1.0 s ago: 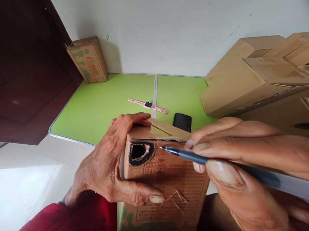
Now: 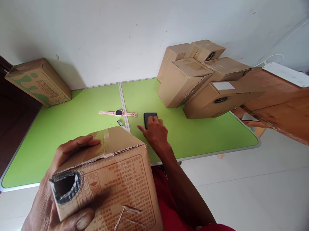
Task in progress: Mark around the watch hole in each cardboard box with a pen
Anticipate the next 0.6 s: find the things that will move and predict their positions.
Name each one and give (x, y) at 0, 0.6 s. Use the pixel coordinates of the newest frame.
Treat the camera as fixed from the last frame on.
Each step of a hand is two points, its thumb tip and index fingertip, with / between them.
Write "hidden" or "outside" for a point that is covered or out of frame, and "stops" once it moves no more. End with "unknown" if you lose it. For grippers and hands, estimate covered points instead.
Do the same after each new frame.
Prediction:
left hand: (98, 196)/(90, 139) (98, 205)/(88, 144)
right hand: (139, 127)/(145, 124) (145, 125)/(147, 122)

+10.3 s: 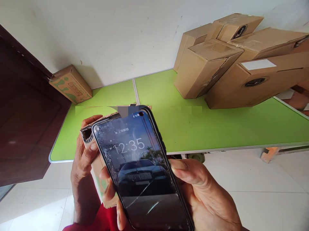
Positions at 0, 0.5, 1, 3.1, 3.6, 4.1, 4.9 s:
cardboard box with green print: hidden hidden (122, 158) (71, 135) (72, 104) (74, 95) (74, 95)
black smartphone: (142, 173) (201, 128) (175, 120) stops
plain cardboard box with white label: (251, 83) (251, 83) (251, 83) (251, 83) (251, 83) (251, 83) (297, 41)
right hand: (170, 153)/(129, 168) (224, 109)/(184, 113) (171, 111)/(170, 114) (89, 107)/(88, 114) (80, 101)/(83, 105) (127, 92)/(126, 95) outside/(282, 84)

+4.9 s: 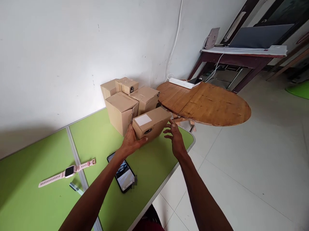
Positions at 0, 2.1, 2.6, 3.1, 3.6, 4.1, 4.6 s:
black gel pen: (78, 189) (78, 189) (78, 189) (78, 189) (87, 191) (97, 200) outside
plain cardboard box with white label: (152, 124) outside outside outside outside outside outside
left hand: (151, 137)/(138, 123) outside outside outside outside outside outside
right hand: (172, 123)/(164, 119) outside (67, 226)/(73, 202) outside (89, 196)/(90, 200) (71, 211)/(73, 210) outside

